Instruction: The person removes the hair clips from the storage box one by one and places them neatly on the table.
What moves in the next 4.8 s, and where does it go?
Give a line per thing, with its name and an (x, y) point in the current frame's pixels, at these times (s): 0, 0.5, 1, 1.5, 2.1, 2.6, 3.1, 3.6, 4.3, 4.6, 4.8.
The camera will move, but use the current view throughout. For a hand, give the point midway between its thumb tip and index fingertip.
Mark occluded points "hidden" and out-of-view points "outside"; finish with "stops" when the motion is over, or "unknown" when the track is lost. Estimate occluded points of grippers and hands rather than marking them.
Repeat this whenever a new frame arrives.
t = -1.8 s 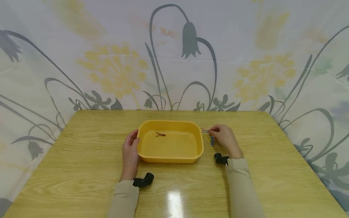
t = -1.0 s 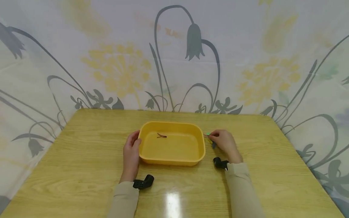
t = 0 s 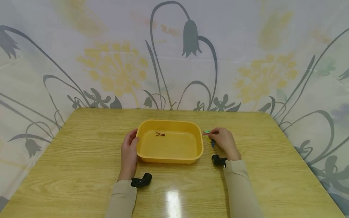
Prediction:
right hand: (210, 134) (213, 130) (211, 128) (205, 128) (199, 127) (190, 123) (184, 118) (177, 116) (167, 130) (164, 133) (163, 134)

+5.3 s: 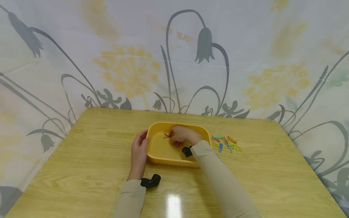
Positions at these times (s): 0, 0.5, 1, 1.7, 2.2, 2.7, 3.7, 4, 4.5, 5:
dark red hair clip: (168, 136) (170, 136) (174, 134) (185, 135) (193, 137) (199, 140) (210, 140) (218, 134) (224, 136) (228, 142)
right hand: (172, 138) (174, 141) (178, 136) (190, 138) (198, 142) (204, 143) (215, 139) (222, 134) (229, 135) (231, 141)

